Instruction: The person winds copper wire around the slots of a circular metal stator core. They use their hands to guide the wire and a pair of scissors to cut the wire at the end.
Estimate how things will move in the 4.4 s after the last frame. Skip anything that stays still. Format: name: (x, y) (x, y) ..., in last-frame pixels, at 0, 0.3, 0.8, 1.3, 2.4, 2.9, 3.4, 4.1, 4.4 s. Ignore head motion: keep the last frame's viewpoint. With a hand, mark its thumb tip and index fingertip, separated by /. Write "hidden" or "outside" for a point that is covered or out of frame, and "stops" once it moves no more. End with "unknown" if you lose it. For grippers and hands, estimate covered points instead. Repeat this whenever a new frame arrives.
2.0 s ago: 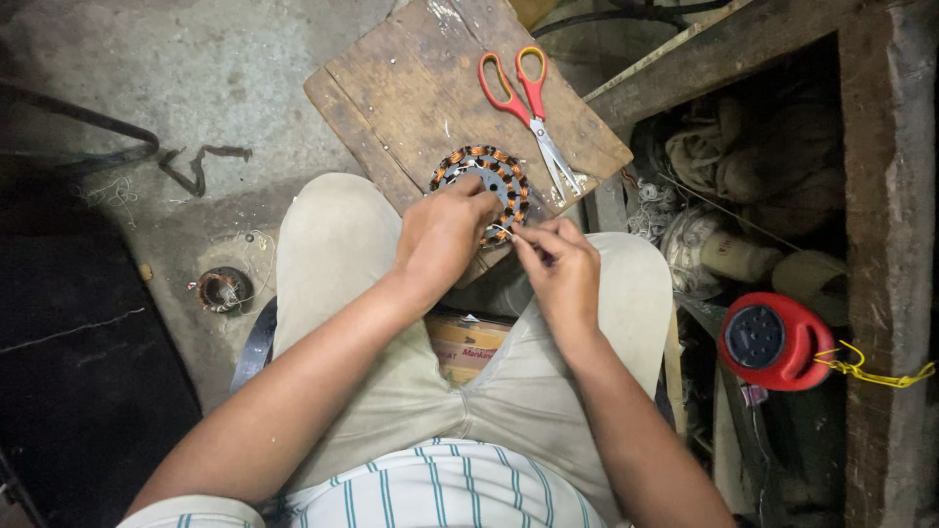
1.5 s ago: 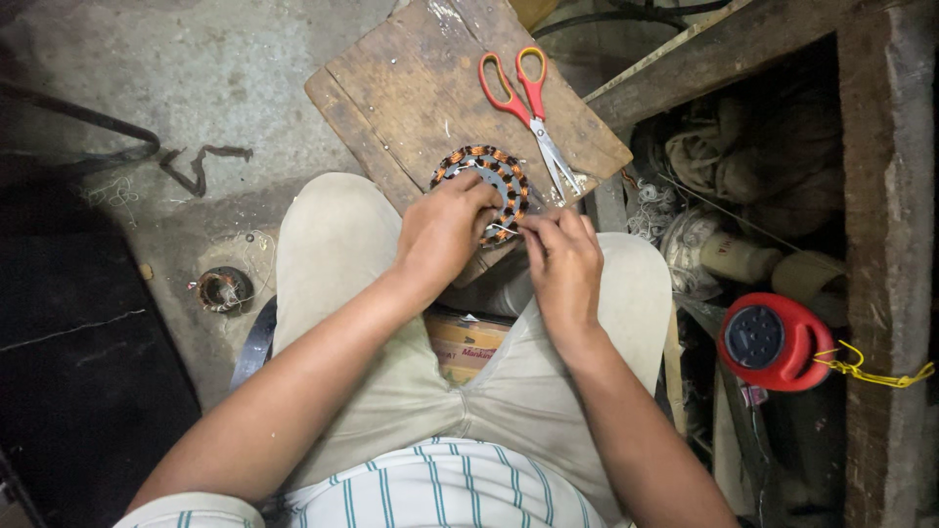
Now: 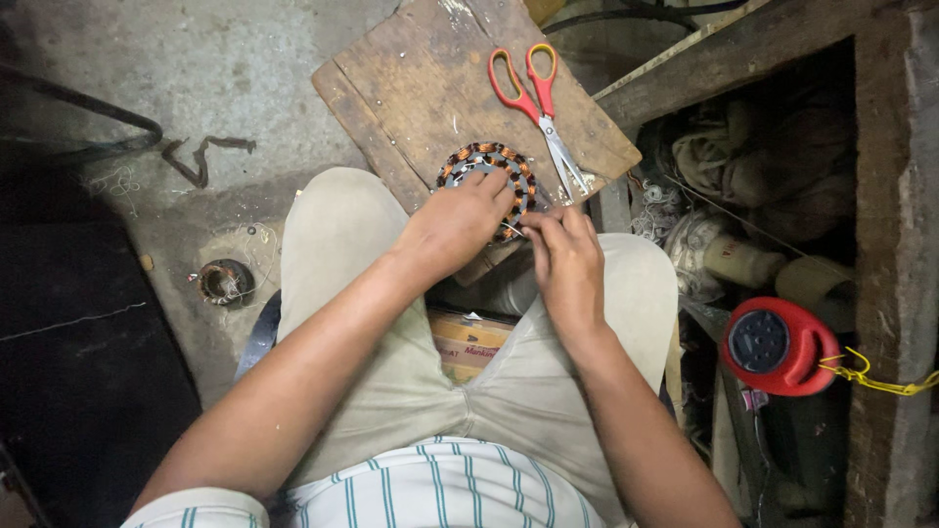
left hand: (489, 218)/(498, 203) (488, 219)/(503, 208) (492, 213)/(496, 200) (490, 207)/(491, 200) (499, 216)/(496, 192) (487, 214)/(487, 210) (499, 205)/(498, 193) (495, 166)/(490, 171) (487, 147)/(486, 155)
right hand: (529, 232)/(528, 218) (525, 232)/(522, 218) (526, 227)/(531, 217) (523, 225)/(530, 221) (510, 224)/(522, 235) (509, 230)/(517, 237) (509, 227)/(515, 237) (522, 235)/(516, 206) (519, 229)/(514, 213)

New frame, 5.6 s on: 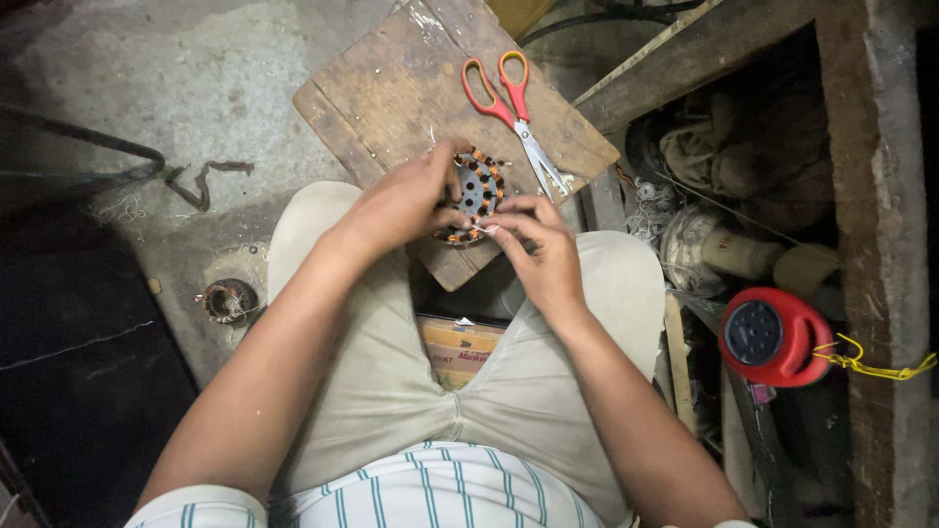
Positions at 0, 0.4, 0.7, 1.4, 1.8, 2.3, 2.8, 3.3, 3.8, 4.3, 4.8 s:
thin white binding wire: (480, 227) (478, 224) (474, 227) (475, 224) (467, 221) (475, 218) (459, 222) (486, 226) (479, 223) (477, 208) (490, 221)
left hand: (458, 220)/(465, 150) (470, 210)/(457, 165) (470, 211)/(461, 192) (464, 197)/(468, 189) (447, 154)/(434, 158) (433, 159)/(438, 163) (470, 160)/(456, 163) (485, 240)/(452, 145) (488, 240)/(461, 152) stops
right hand: (492, 233)/(487, 220) (489, 233)/(489, 225) (483, 237)/(484, 231) (482, 236)/(489, 238) (482, 232)/(483, 222) (484, 226)/(491, 212) (483, 203)/(482, 208) (516, 193)/(520, 212) (508, 158)/(506, 175) (478, 115)/(482, 142) (518, 217)/(508, 201)

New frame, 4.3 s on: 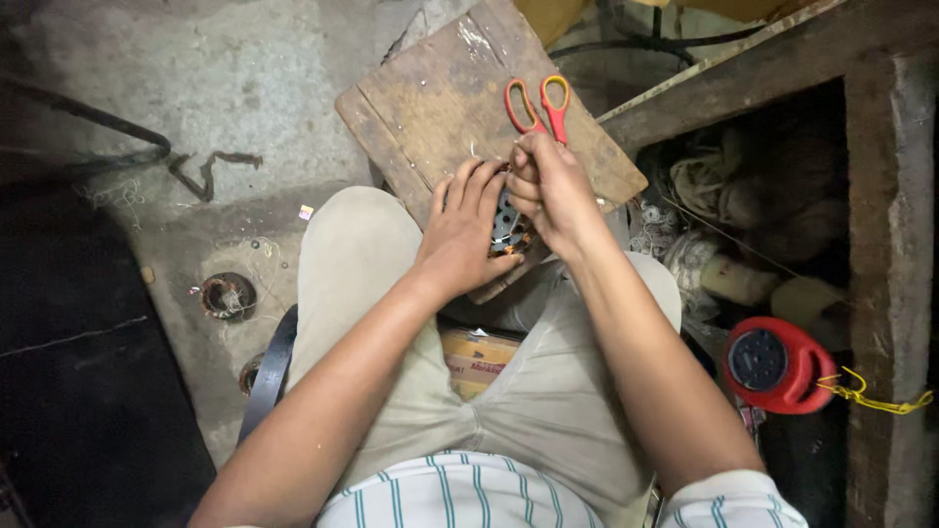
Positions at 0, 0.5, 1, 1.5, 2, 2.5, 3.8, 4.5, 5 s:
thin white binding wire: (514, 226) (525, 239) (530, 240) (550, 224) (544, 233) (525, 223) (513, 232) stops
left hand: (518, 261)/(500, 173) (514, 260)/(499, 174) (513, 254)/(502, 210) (501, 221)/(505, 218) (505, 222)/(503, 215) (500, 222)/(498, 214) (491, 227)/(491, 223) stops
right hand: (524, 139)/(525, 165) (554, 238)/(543, 222) (558, 227)/(539, 220) (641, 208)/(619, 191) (532, 263)/(536, 258) (522, 247)/(528, 239) (516, 249)/(527, 241) (517, 245)/(531, 249) (515, 249)/(522, 246)

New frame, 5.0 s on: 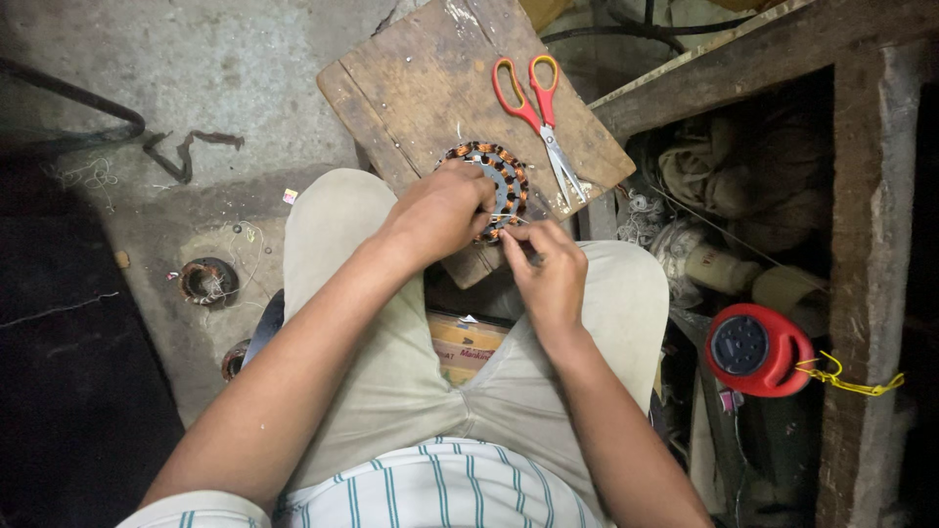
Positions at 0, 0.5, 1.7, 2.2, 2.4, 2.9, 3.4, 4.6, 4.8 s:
thin white binding wire: (506, 219) (511, 220) (505, 229) (515, 230) (516, 234) (506, 228) (511, 235) (517, 263) (511, 264)
left hand: (480, 214)/(481, 209) (480, 222)/(481, 215) (479, 222)/(483, 217) (484, 218)/(487, 214) (480, 222)/(490, 216) (488, 230)/(499, 220) (488, 240)/(491, 232) (482, 233)/(487, 220) (483, 233)/(494, 223)
right hand: (504, 235)/(512, 232) (512, 241)/(508, 224) (519, 236)/(528, 220) (517, 218)/(517, 196) (510, 222)/(509, 201) (512, 192)/(518, 183) (533, 165)/(524, 169) (563, 250)/(553, 252) (554, 250)/(551, 244)

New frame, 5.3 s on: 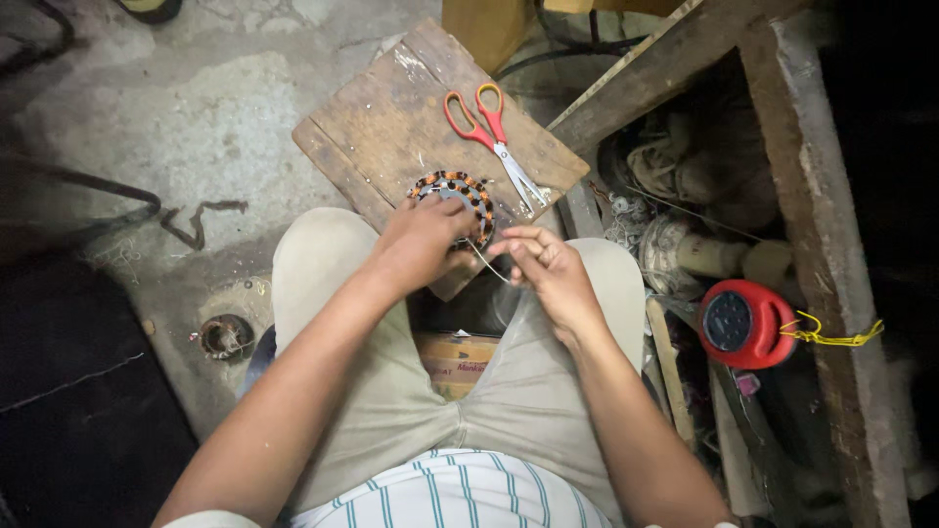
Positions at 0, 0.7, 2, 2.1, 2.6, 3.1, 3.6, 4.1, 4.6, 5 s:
round copper-wound stator core: (450, 214) (462, 226) (453, 220) (452, 220) (454, 222) (453, 253) stops
thin white binding wire: (489, 265) (484, 268) (477, 284) (474, 283) (475, 278) (485, 265) (485, 262) (491, 274) (483, 262) (485, 259)
left hand: (468, 269)/(470, 233) (454, 277)/(467, 195) (465, 247)/(462, 240) (469, 248)/(464, 240) (453, 242)/(468, 186) (473, 258)/(419, 214) (472, 255)/(417, 213) (469, 257)/(445, 208) (462, 256)/(458, 218) (467, 255)/(472, 248)
right hand: (510, 243)/(504, 232) (495, 257)/(494, 255) (484, 269)/(484, 271) (486, 268)/(485, 274) (491, 265)/(496, 275) (497, 265)/(504, 267) (498, 260)/(509, 268) (499, 262)/(506, 269) (492, 259)/(500, 261) (489, 256)/(496, 253)

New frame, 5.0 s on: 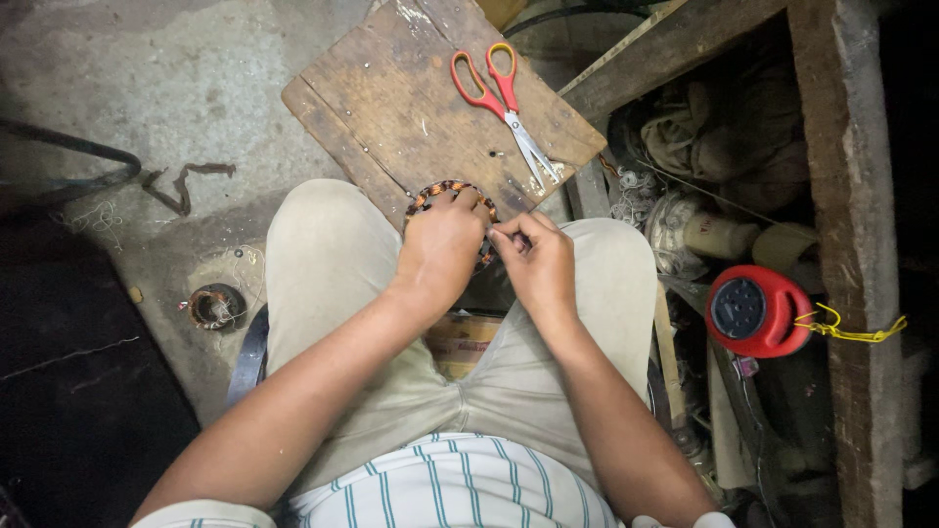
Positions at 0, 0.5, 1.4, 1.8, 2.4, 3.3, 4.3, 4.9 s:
left hand: (470, 233)/(476, 225) (452, 225)/(459, 214) (460, 231)/(468, 227) (469, 227)/(462, 224) (462, 238)/(450, 255) (445, 172)/(449, 186) (458, 178)/(450, 173) (465, 240)/(474, 198)
right hand: (494, 234)/(502, 232) (500, 230)/(504, 223) (508, 237)/(512, 224) (500, 236)/(512, 231) (514, 228)/(511, 222) (445, 290)/(504, 185) (509, 218)/(507, 216) (517, 227)/(515, 225)

